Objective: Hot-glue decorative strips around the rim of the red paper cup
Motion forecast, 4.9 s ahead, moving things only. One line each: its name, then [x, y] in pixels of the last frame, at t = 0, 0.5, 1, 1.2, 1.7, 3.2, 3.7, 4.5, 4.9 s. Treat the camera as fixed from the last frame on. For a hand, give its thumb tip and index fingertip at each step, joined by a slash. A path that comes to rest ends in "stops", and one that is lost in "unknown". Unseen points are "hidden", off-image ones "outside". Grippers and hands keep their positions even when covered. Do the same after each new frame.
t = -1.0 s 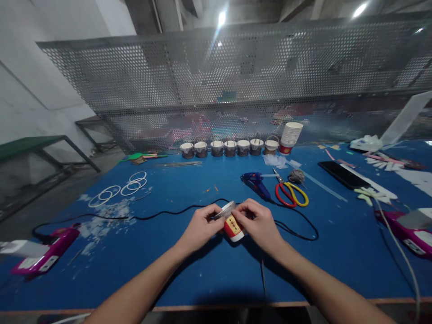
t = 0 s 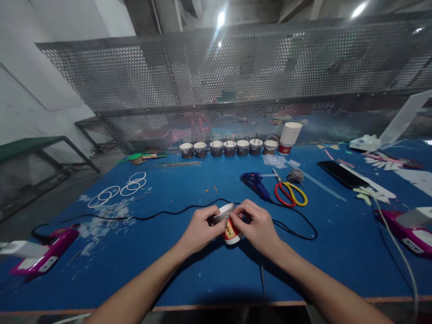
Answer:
red paper cup: [229, 225] [230, 224] [231, 226] [232, 211] [230, 209] [225, 202] [218, 198] [220, 201] [221, 204]
blue hot glue gun: [254, 183] [254, 183] [254, 183] [254, 183] [254, 183] hidden [250, 203] [246, 216] [249, 215]
grey decorative cord: [262, 270] [262, 270] [263, 270] [263, 269] [262, 269] [248, 250] [236, 241] [238, 244] [239, 245]
left hand: [227, 219]/[215, 227] [224, 219]/[215, 228] [228, 218]/[228, 227] [228, 217]/[230, 224] [228, 216]/[231, 218] [218, 213]/[218, 212] [213, 206]/[214, 210] [213, 210]/[216, 214] [213, 210]/[214, 215]

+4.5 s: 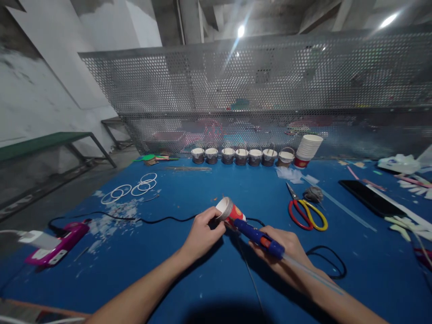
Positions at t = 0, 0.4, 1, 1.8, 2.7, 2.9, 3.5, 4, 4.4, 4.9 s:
red paper cup: [230, 213] [231, 218] [233, 220] [233, 221] [234, 219] [230, 212] [223, 200] [226, 204] [233, 218] [237, 233]
blue hot glue gun: [259, 238] [262, 237] [267, 235] [268, 233] [275, 192] [264, 186] [263, 195] stops
grey decorative cord: [247, 266] [248, 268] [249, 270] [250, 271] [249, 271] [244, 267] [231, 247] [240, 258] [264, 284] [265, 284]
left hand: [222, 223]/[225, 228] [222, 223]/[223, 229] [223, 224]/[224, 230] [224, 224]/[224, 230] [222, 221]/[221, 226] [220, 217]/[220, 221] [217, 214]/[221, 214] [220, 225]/[227, 220] [228, 230]/[235, 231] [232, 232]/[236, 235]
right hand: [254, 240]/[255, 244] [256, 239]/[259, 244] [259, 239]/[265, 246] [261, 237]/[271, 248] [267, 195]/[266, 208] [258, 188]/[258, 196] [251, 211]/[254, 209] [236, 222]/[241, 216] [240, 226]/[237, 231] [243, 225]/[240, 229]

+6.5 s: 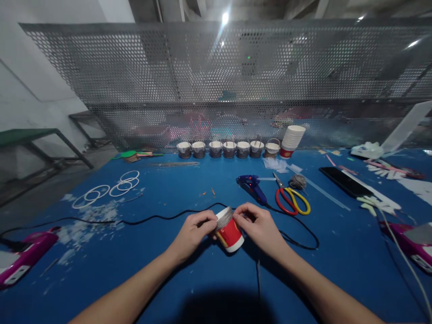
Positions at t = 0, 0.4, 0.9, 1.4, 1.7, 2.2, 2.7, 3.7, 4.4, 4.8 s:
red paper cup: [228, 230] [232, 240] [228, 233] [227, 230] [226, 226] [220, 209] [221, 210] [217, 208] [217, 210] [219, 213]
blue hot glue gun: [251, 186] [251, 186] [251, 186] [251, 186] [251, 186] [251, 186] [250, 183] [246, 226] [250, 224] [253, 224]
grey decorative cord: [258, 269] [256, 270] [258, 277] [258, 277] [259, 278] [238, 264] [238, 262] [237, 259] [235, 262] [234, 261]
left hand: [218, 223]/[219, 234] [217, 228]/[217, 237] [225, 234]/[226, 234] [220, 231]/[220, 234] [222, 230]/[222, 233] [214, 219]/[214, 223] [216, 222]/[216, 223] [214, 217]/[216, 222] [212, 219]/[217, 222] [210, 222]/[216, 224]
right hand: [235, 215]/[235, 219] [235, 221]/[227, 217] [232, 226]/[225, 224] [233, 223]/[226, 215] [235, 220]/[228, 214] [265, 196]/[273, 213] [248, 186]/[252, 190] [241, 230]/[244, 235] [245, 229]/[247, 233] [247, 229]/[250, 236]

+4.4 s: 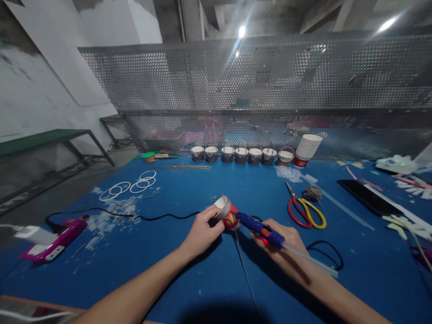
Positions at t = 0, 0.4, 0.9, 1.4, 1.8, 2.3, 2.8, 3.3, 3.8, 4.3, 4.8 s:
red paper cup: [227, 213] [229, 217] [231, 221] [233, 222] [232, 220] [233, 223] [229, 214] [228, 211] [226, 207] [233, 221] [235, 232]
blue hot glue gun: [261, 230] [263, 231] [267, 230] [270, 225] [260, 243] [270, 215] [262, 191] [265, 196] stops
grey decorative cord: [244, 267] [243, 266] [244, 268] [245, 271] [245, 271] [245, 273] [246, 274] [247, 270] [247, 262] [271, 290] [272, 293]
left hand: [222, 222]/[227, 225] [220, 224]/[227, 227] [221, 226]/[229, 228] [221, 227]/[226, 229] [220, 226]/[227, 228] [221, 228]/[225, 230] [219, 219]/[223, 220] [222, 218]/[225, 222] [224, 218]/[228, 220] [228, 226]/[226, 234] [228, 229]/[226, 236]
right hand: [255, 234]/[256, 239] [257, 235]/[260, 243] [259, 234]/[269, 243] [262, 231]/[275, 242] [253, 247]/[259, 253] [266, 219]/[270, 233] [260, 192]/[259, 197] [267, 211]/[270, 209] [234, 222]/[239, 221] [236, 227]/[235, 231] [239, 223]/[239, 231]

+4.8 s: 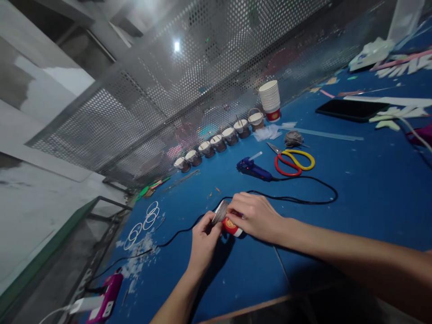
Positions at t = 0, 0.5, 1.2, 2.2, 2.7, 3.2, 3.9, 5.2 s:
red paper cup: [228, 221] [229, 224] [230, 221] [229, 217] [229, 215] [229, 219] [228, 213] [220, 206]
grey decorative cord: [278, 256] [277, 253] [277, 253] [275, 251] [275, 253] [275, 254] [275, 253] [262, 238]
left hand: [221, 221]/[222, 229] [221, 221]/[219, 235] [218, 220]/[225, 222] [222, 220]/[226, 222] [227, 220]/[227, 226] [225, 222]/[225, 227] [221, 222]/[225, 223] [217, 215]/[216, 211]
right hand: [228, 211]/[232, 217] [229, 212]/[232, 218] [233, 211]/[234, 217] [227, 213]/[229, 215] [226, 213]/[229, 216] [227, 210]/[229, 214] [227, 210]/[228, 214] [254, 171]/[252, 165]

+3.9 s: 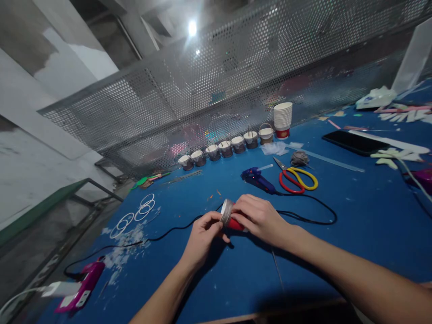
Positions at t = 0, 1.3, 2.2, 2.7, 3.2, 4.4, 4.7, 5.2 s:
red paper cup: [232, 216] [224, 208] [217, 203] [209, 200] [211, 202] [211, 207] stops
blue hot glue gun: [257, 179] [256, 177] [248, 178] [237, 208] [235, 214] [239, 211] [239, 208] [240, 208]
grey decorative cord: [275, 262] [262, 247] [255, 242] [250, 244] [251, 247] stops
left hand: [224, 224]/[227, 225] [220, 216]/[219, 212] [212, 213]/[212, 210] [205, 210]/[206, 207] [208, 211]/[209, 211] [206, 215]/[209, 213] [206, 215]/[207, 214] [206, 215]/[206, 217]
right hand: [233, 213]/[232, 217] [259, 181]/[257, 175] [248, 189]/[244, 189] [232, 215]/[241, 220] [232, 219]/[239, 226] [236, 216]/[245, 224] [233, 215]/[246, 224] [232, 212]/[247, 221]

